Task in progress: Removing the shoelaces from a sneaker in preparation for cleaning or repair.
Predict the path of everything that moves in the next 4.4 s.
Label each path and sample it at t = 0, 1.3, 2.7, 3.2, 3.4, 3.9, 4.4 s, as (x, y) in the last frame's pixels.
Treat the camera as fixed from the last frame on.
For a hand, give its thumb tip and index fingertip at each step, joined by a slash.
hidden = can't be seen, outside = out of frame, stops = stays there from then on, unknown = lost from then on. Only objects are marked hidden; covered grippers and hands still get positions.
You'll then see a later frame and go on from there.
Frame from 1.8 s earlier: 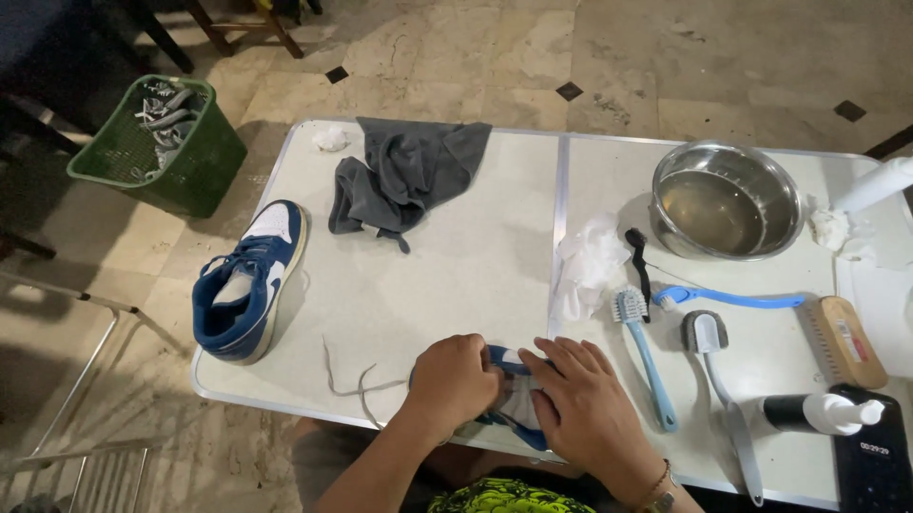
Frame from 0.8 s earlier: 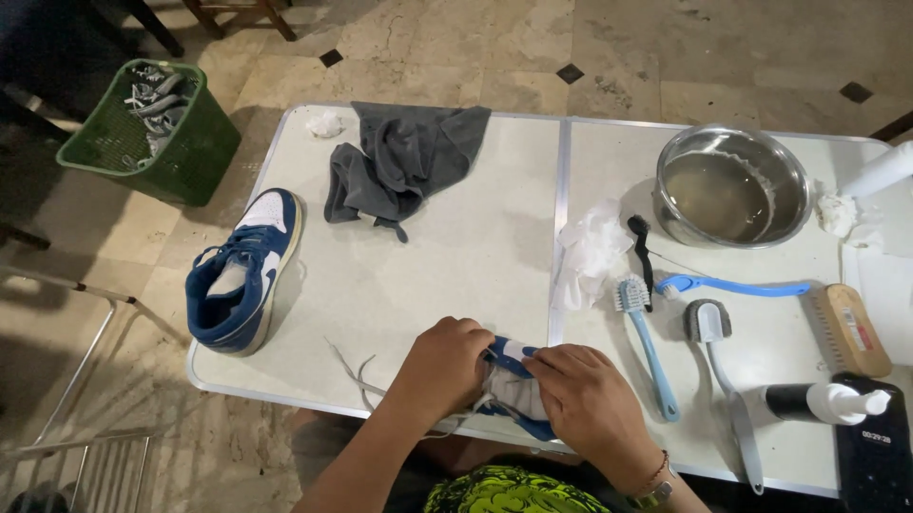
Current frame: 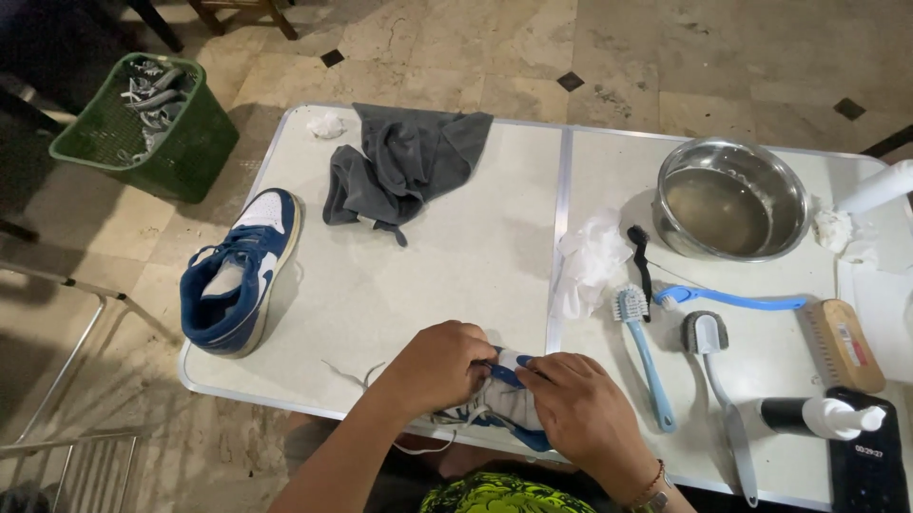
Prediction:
white shoelace: (445, 418) (469, 368) (452, 413) (444, 355) (464, 385) (459, 380) (445, 333)
left hand: (478, 365)/(493, 364) (438, 316)/(451, 327) (494, 365)/(494, 374) (419, 322)/(425, 299) (452, 416)/(469, 400) (442, 370)/(453, 383) (486, 418)/(474, 413)

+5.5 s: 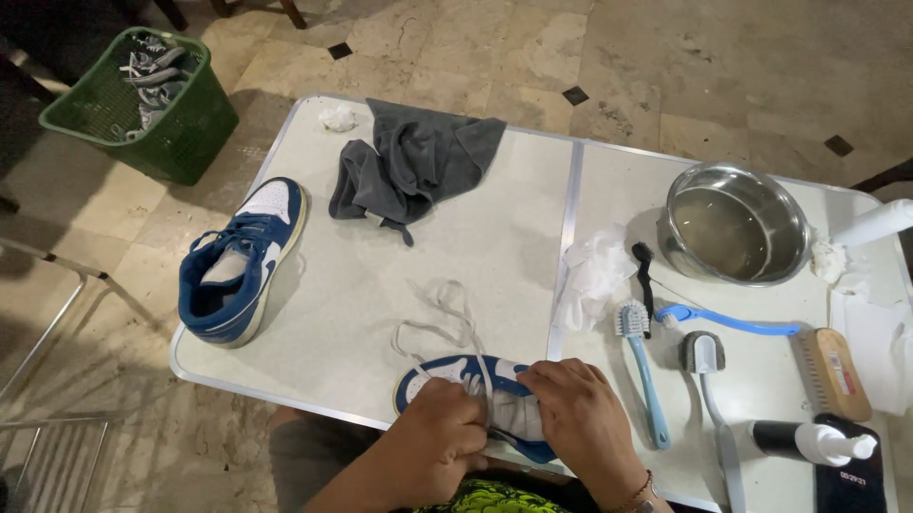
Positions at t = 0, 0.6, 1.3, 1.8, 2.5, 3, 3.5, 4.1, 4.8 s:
white shoelace: (464, 345) (465, 377) (464, 401) (466, 373) (431, 411) (428, 384) (434, 380) (410, 367) (381, 345)
left hand: (488, 461)/(458, 455) (464, 509)/(451, 479) outside (495, 434)/(482, 429) (312, 461)/(316, 468) (331, 396)/(342, 389) (482, 436)/(470, 451) (364, 345)/(365, 308) (479, 363)/(474, 370)

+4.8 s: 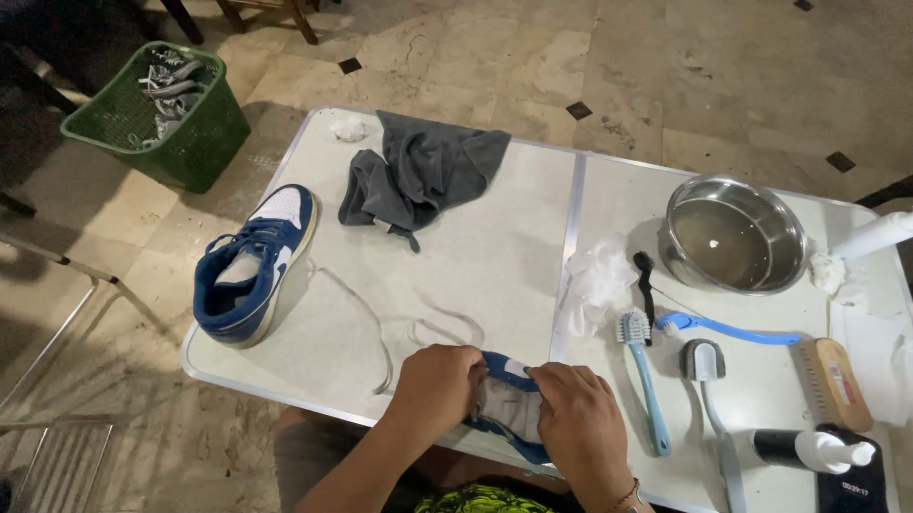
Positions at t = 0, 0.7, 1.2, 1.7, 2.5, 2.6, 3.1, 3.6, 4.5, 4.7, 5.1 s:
white shoelace: (388, 349) (390, 351) (390, 351) (454, 405) (464, 393) (462, 395) (466, 371) (460, 341) (436, 330) (438, 329) (423, 304)
left hand: (483, 367)/(478, 375) (456, 384)/(465, 391) (462, 383)/(470, 382) (457, 385)/(456, 377) (477, 366)/(488, 361) (478, 361)/(483, 370) (454, 342)/(482, 316) (425, 308)/(437, 302) (364, 274)/(373, 275) (385, 288)/(404, 270) (474, 359)/(474, 377)

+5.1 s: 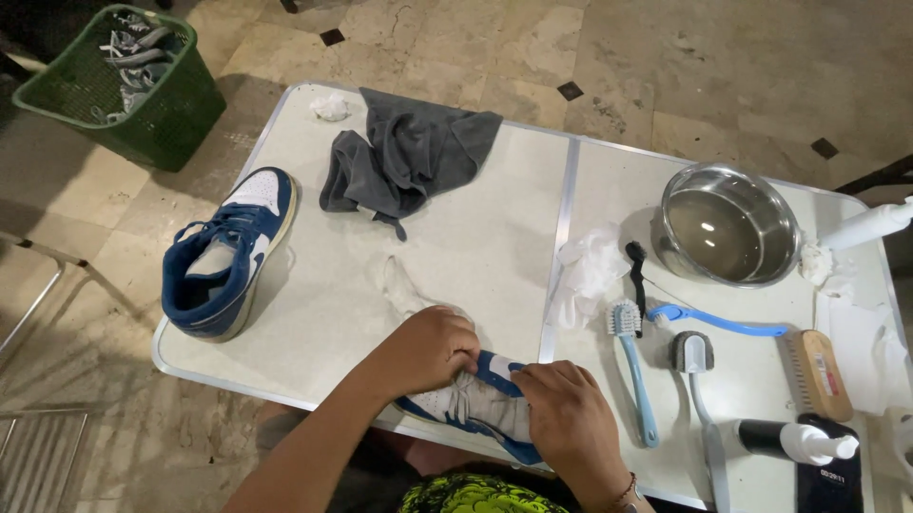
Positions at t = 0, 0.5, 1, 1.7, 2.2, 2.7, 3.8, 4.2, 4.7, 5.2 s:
white shoelace: (414, 299) (424, 309) (427, 289) (450, 330) (430, 318) (431, 318) (436, 292) (435, 314) (436, 327) (442, 329)
left hand: (467, 357)/(467, 375) (500, 354)/(492, 364) (469, 358)/(472, 370) (441, 307)/(446, 315) (458, 434)/(468, 423) (451, 408)/(446, 421) (484, 371)/(460, 368) (458, 433)/(463, 414) (440, 424)/(444, 412) (463, 424)/(463, 421)
right hand: (535, 395)/(513, 376) (538, 398)/(512, 379) (532, 393)/(511, 377) (515, 389)/(502, 381) (530, 391)/(509, 384) stops

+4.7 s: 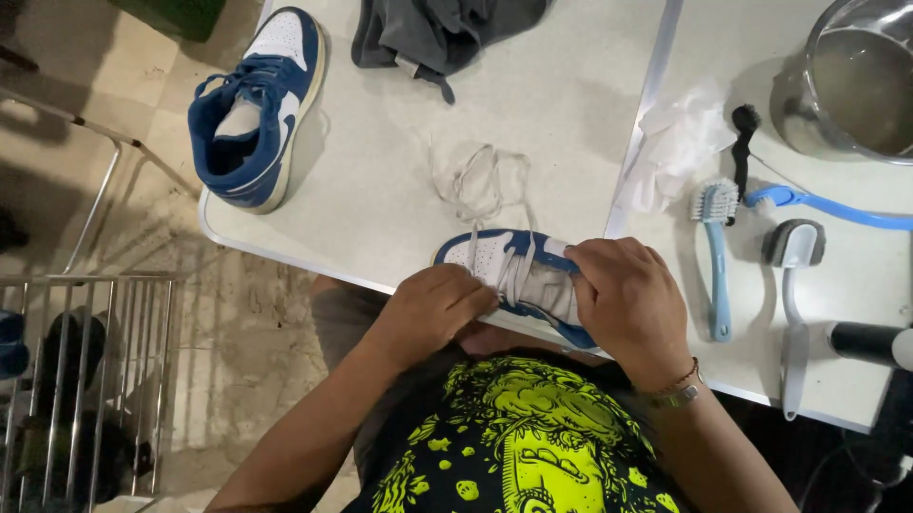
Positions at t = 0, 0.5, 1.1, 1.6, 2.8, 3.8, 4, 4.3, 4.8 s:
blue and white sneaker: (528, 281) (542, 287) (545, 288) (536, 292) (537, 276) stops
white shoelace: (488, 200) (496, 199) (484, 190) (491, 201) (476, 256) (470, 248) (458, 241) (461, 238) (465, 239)
left hand: (490, 304)/(495, 291) (517, 305)/(517, 301) (508, 319)/(506, 299) (482, 336)/(480, 340) (417, 338)/(408, 345) (351, 274)/(348, 280) (328, 235)/(321, 239) (516, 299)/(505, 284) (511, 304)/(510, 305)
right hand: (587, 271)/(568, 260) (587, 272)/(572, 268) (596, 274)/(569, 273) (605, 281)/(565, 266) (608, 271)/(578, 249) (618, 279)/(586, 250) (612, 277)/(583, 249) (609, 265)/(586, 246) (610, 268)/(587, 248)

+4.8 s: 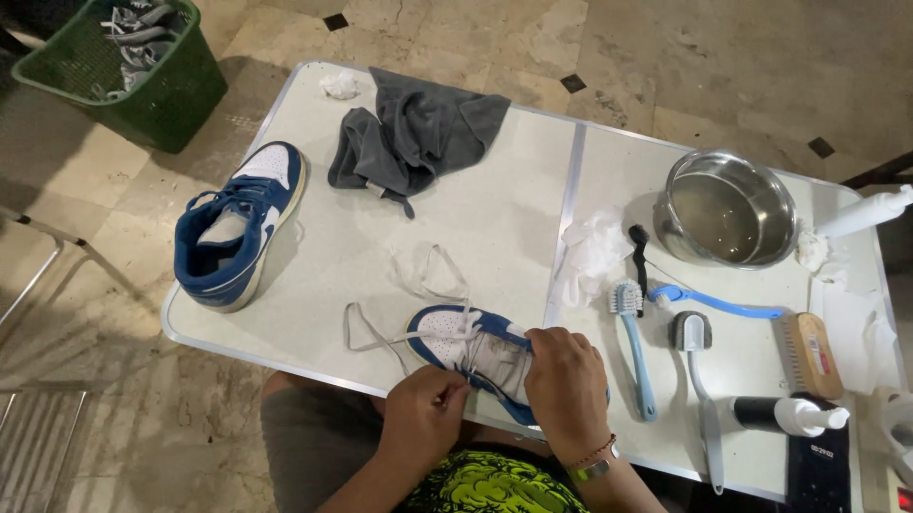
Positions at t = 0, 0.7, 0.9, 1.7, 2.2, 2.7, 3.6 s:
white shoelace: (425, 331) (425, 328) (421, 283) (454, 306) (462, 372) (403, 359) (363, 363)
left hand: (467, 390)/(466, 391) (376, 316)/(391, 301) (474, 342)/(461, 339) (476, 402)/(494, 375) (455, 362)/(450, 357) (348, 352)/(349, 360) (477, 345)/(463, 355)
right hand: (549, 354)/(530, 337) (545, 347)/(532, 343) (545, 348)/(533, 344) (542, 356)/(539, 364) stops

